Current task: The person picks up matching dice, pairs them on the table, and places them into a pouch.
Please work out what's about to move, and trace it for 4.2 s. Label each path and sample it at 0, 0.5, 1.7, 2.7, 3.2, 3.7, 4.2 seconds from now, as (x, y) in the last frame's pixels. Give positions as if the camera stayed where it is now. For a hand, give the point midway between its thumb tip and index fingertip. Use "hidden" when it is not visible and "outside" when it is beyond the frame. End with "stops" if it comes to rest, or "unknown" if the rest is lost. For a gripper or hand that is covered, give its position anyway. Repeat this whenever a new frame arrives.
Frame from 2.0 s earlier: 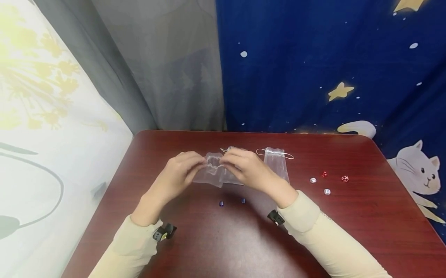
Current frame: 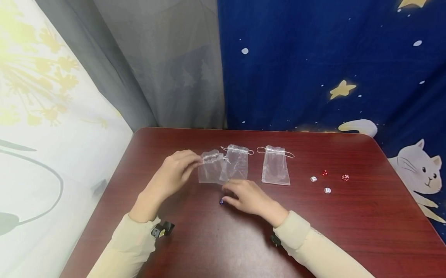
sheer white drawstring pouch: (212, 168) (211, 168) (210, 171) (211, 175) (215, 177) (214, 175) (212, 173)
blue die: (221, 202) (222, 202) (227, 190) (228, 170) (221, 162) (220, 188) (220, 186)
left hand: (197, 163) (197, 163) (195, 166) (197, 168) (202, 169) stops
right hand: (218, 195) (216, 201) (221, 192) (222, 172) (215, 163) (212, 161) (221, 161)

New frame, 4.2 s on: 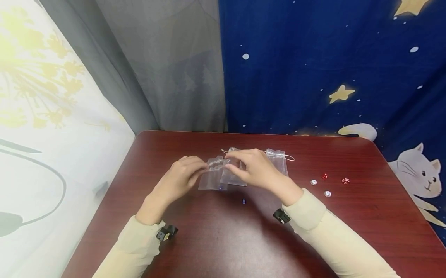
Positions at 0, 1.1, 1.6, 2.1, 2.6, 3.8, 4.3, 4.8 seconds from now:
blue die: (244, 202) (244, 202) (244, 202) (244, 202) (244, 202) (244, 189) (242, 180) (239, 172)
right hand: (221, 163) (232, 177) (235, 183) (237, 190) (237, 196) (238, 192) (235, 182) (233, 175)

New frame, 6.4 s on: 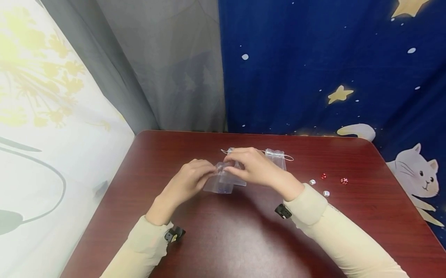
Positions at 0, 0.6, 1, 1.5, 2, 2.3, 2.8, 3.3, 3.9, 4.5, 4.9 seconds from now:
sheer white drawstring pouch: (220, 179) (220, 177) (220, 173) (213, 167) (204, 167) (197, 170) (182, 167) (190, 164) stops
left hand: (212, 173) (211, 172) (209, 169) (197, 158) (169, 156) (161, 160) (154, 161) (165, 156) (191, 163) (213, 169) (221, 174)
right hand: (221, 168) (224, 166) (229, 167) (232, 163) (230, 161) (223, 159) (203, 159) (202, 152) (223, 154) (247, 161) (260, 162)

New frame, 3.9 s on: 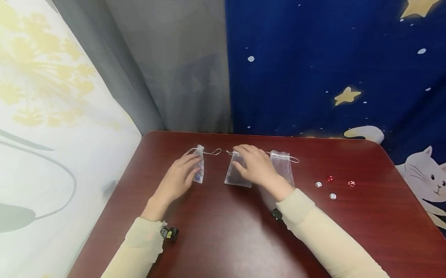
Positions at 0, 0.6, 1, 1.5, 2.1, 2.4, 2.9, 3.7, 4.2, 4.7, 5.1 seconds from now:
left hand: (196, 164) (219, 170) (226, 175) (231, 186) (231, 191) stops
right hand: (229, 155) (253, 162) (266, 163) (276, 165) (283, 169) (289, 170) (303, 173) (315, 181) stops

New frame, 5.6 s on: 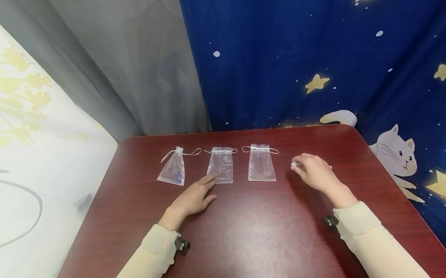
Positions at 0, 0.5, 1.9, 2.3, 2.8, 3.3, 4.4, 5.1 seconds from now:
white die: (294, 164) (288, 161) (251, 171) (244, 172) (235, 178) (228, 188) (225, 204) (225, 204)
right hand: (289, 166) (283, 164) (245, 172) (238, 173) (229, 179) (222, 190) (220, 206) (219, 195)

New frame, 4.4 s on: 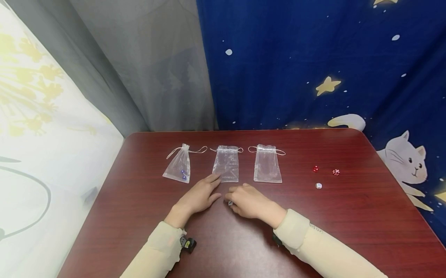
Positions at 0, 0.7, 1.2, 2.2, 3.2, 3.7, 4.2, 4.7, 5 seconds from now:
right hand: (226, 206) (225, 195) (233, 179) (247, 175) (264, 178) (271, 179) (281, 183) (291, 185) (298, 185)

